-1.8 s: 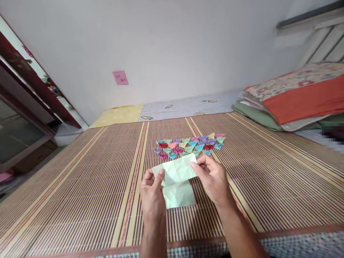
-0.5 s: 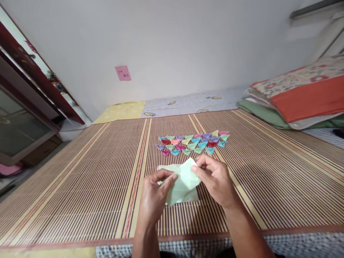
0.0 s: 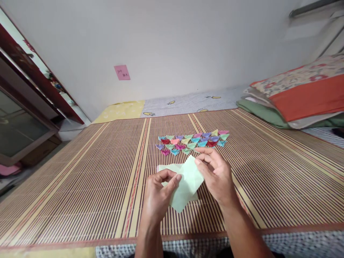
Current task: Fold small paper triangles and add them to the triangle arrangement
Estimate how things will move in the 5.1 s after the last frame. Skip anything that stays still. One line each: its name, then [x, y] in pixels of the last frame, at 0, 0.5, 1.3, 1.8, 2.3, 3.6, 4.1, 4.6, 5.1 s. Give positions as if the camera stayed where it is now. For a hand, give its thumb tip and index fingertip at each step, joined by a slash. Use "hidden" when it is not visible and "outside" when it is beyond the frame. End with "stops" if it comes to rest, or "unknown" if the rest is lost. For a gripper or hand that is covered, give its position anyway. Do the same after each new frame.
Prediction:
light green folded paper: [187, 183] [185, 177] [190, 172] [193, 169] [192, 178] [180, 172] [185, 174] [188, 177] [188, 176]
left hand: [182, 174]/[180, 183] [177, 169]/[177, 176] [183, 171]/[182, 181] [185, 170]/[184, 181] [184, 172]/[184, 180] [184, 168]/[186, 170] [185, 168]/[189, 171] [176, 165]/[180, 167] [177, 165]/[180, 167]
right hand: [196, 159]/[197, 151] [179, 169]/[178, 169] [203, 156]/[199, 164] [200, 158]/[199, 164] [203, 158]/[202, 168] [190, 163]/[188, 169] [190, 164]/[192, 173] [191, 166]/[193, 176] [190, 168]/[193, 175]

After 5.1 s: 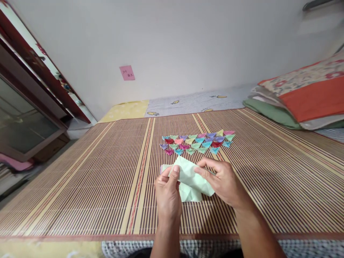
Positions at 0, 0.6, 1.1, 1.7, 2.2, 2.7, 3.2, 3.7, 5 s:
light green folded paper: [192, 176] [193, 173] [195, 171] [192, 175] [176, 166] [176, 167] [174, 167] [175, 168] [178, 166]
left hand: [181, 165]/[184, 166] [195, 173]/[191, 183] [199, 178]/[195, 185] [200, 178]/[194, 182] [179, 167]/[174, 182] [179, 167]/[176, 179] [177, 167]/[172, 185] [179, 167]/[173, 181] [184, 169]/[184, 181]
right hand: [194, 168]/[197, 176] [197, 163]/[199, 172] [199, 163]/[202, 171] [200, 164]/[199, 169] [196, 164]/[194, 159] [195, 162]/[197, 166] [193, 165]/[194, 167] [201, 176]/[183, 169] [193, 165]/[197, 171]

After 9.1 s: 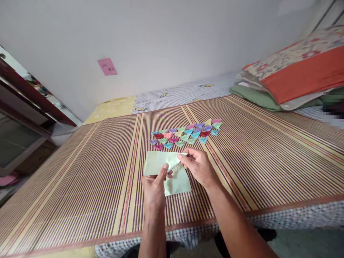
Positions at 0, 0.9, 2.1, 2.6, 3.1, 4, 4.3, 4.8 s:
light green folded paper: [163, 162] [161, 162] [170, 165] [172, 166] [170, 166] [169, 160] [170, 155] [171, 157]
left hand: [169, 164]/[170, 176] [168, 164]/[168, 175] [176, 168]/[175, 179] [178, 169]/[176, 177] [177, 169]/[175, 179] [180, 167]/[176, 172] [176, 166]/[175, 175] [176, 165]/[178, 173]
right hand: [175, 156]/[181, 162] [175, 156]/[179, 162] [179, 161]/[178, 160] [182, 161]/[183, 164] [180, 163]/[178, 160] [178, 157]/[181, 164] [181, 153]/[182, 159] [182, 155]/[184, 162]

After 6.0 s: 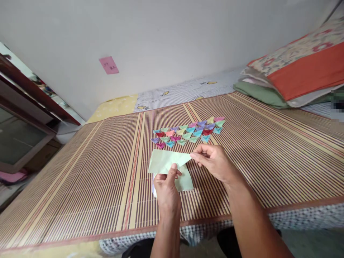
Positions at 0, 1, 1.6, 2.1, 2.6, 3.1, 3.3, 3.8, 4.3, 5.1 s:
light green folded paper: [168, 161] [180, 165] [183, 172] [168, 162] [170, 158] [171, 160] [171, 160] [168, 160] [168, 159] [171, 163]
left hand: [175, 163]/[177, 175] [173, 166]/[185, 175] [175, 168]/[176, 167] [169, 163]/[168, 165] [172, 161]/[172, 165] [174, 162]/[174, 167] [177, 164]/[176, 166] [172, 163]/[170, 160] [170, 162]/[169, 158] [175, 162]/[172, 162]
right hand: [190, 155]/[194, 159] [186, 156]/[190, 164] [186, 164]/[179, 167] [182, 169]/[178, 173] [179, 159]/[183, 165] [181, 159]/[185, 166] [181, 160]/[185, 166] [180, 157]/[183, 151] [183, 156]/[181, 152] [182, 153]/[185, 163]

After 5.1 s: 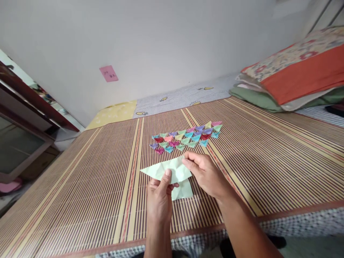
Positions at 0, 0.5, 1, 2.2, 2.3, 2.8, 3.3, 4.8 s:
light green folded paper: [169, 170] [168, 171] [169, 169] [166, 172] [167, 172] [164, 172] [173, 179] [170, 171]
left hand: [173, 169]/[171, 169] [173, 170]/[173, 173] [174, 168]/[174, 174] [170, 170]/[171, 177] [169, 170]/[171, 179] [166, 169]/[166, 174] [175, 176]/[174, 178] [175, 171]/[184, 175]
right hand: [180, 160]/[183, 170] [172, 166]/[177, 167] [178, 158]/[181, 158] [174, 161]/[175, 162] [176, 160]/[174, 162] [184, 158]/[178, 151] [188, 173]/[179, 173] [184, 164]/[186, 168]

